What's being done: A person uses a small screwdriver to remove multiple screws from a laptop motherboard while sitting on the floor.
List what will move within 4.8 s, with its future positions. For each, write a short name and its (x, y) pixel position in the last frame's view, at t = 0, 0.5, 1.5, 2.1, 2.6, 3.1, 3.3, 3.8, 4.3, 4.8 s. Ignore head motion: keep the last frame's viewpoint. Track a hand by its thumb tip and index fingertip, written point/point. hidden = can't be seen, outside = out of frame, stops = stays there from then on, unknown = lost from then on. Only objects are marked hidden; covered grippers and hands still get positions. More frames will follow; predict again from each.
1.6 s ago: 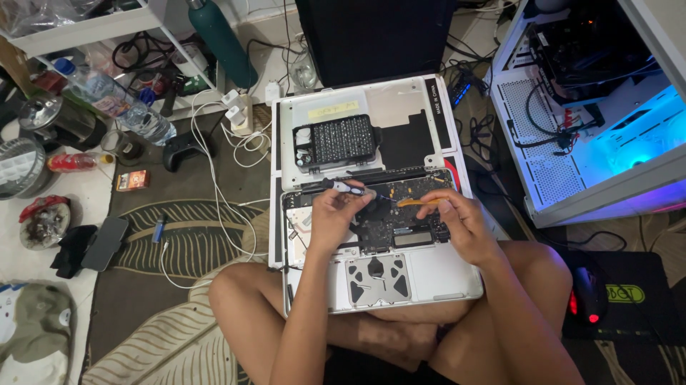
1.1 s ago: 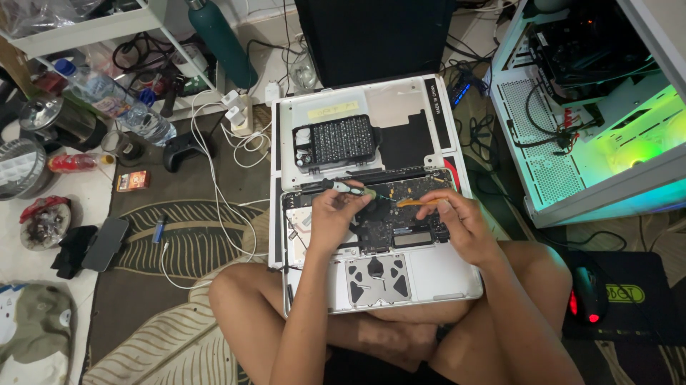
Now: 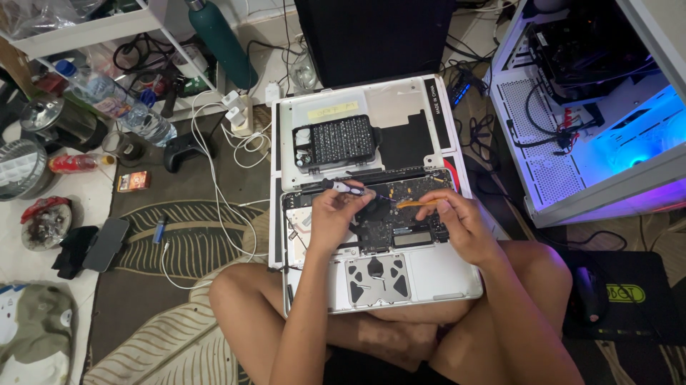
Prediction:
small orange brush: (422, 203) (424, 205) (427, 209) (419, 204) (423, 206) (425, 207) (425, 201) (430, 186) (422, 198) (419, 205)
small silver screwdriver with black cap: (347, 188) (348, 188) (347, 189) (347, 189) (348, 189) (347, 188) (347, 187) (344, 174) (338, 176) (338, 178)
left hand: (374, 199)/(366, 187) (372, 199)/(364, 188) (376, 198)/(367, 187) (370, 200)/(363, 190) (375, 199)/(368, 188) (376, 198)/(368, 187) (374, 196)/(366, 184) (367, 188)/(360, 177) (360, 189)/(353, 176) (363, 190)/(356, 180)
right hand: (438, 201)/(421, 205) (440, 201)/(423, 204) (442, 204)/(425, 210) (435, 203)/(417, 202) (435, 203)/(419, 204) (438, 203)/(422, 207) (442, 199)/(425, 202) (451, 190)/(430, 190) (443, 198)/(424, 202) (443, 202)/(422, 206)

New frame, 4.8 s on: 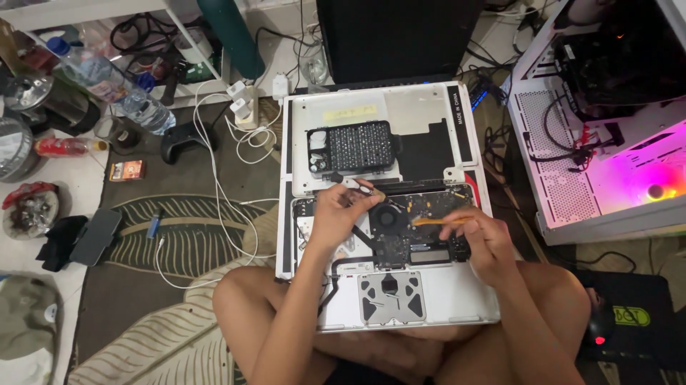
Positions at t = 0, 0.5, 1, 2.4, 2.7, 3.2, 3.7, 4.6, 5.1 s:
small orange brush: (442, 221) (443, 224) (441, 222) (445, 213) (443, 215) (442, 213) (452, 205) (453, 204) (446, 215)
right hand: (469, 221)/(444, 222) (464, 222)/(443, 225) (463, 222)/(442, 224) (467, 221)/(446, 218) (466, 218)/(443, 218) (468, 217)/(444, 214) (474, 215)/(450, 206) (475, 217)/(453, 205) (468, 220)/(445, 214)

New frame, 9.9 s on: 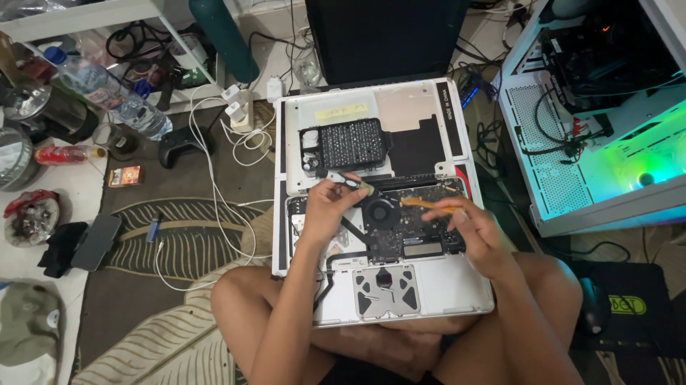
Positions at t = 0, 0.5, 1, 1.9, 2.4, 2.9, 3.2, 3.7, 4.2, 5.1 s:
small orange brush: (433, 205) (441, 205) (450, 207) (464, 195) (467, 194) (467, 197) (468, 202) (473, 193) (479, 186) (469, 202)
right hand: (458, 211)/(435, 209) (471, 201)/(444, 204) (482, 195)/(454, 204) (495, 190)/(468, 195) (495, 191)/(469, 196) (498, 189)/(469, 196) (503, 189)/(473, 199) (514, 185)/(484, 193) (511, 185)/(485, 187) (496, 192)/(471, 200)

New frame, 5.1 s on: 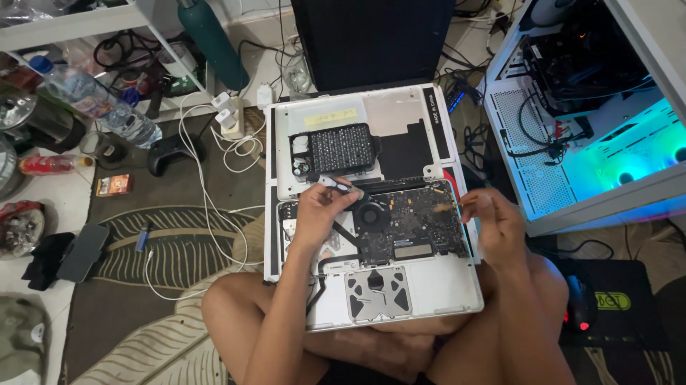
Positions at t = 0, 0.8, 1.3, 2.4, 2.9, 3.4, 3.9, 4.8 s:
small orange brush: (458, 205) (417, 224) (407, 229) (437, 221) (452, 213) (464, 218) (468, 217) (472, 227)
right hand: (483, 194)/(459, 203) (435, 222)/(414, 227) (425, 228)/(407, 233) (456, 212)/(436, 222) (471, 202)/(452, 213) (488, 196)/(468, 214) (493, 193)/(474, 213) (487, 194)/(473, 215)

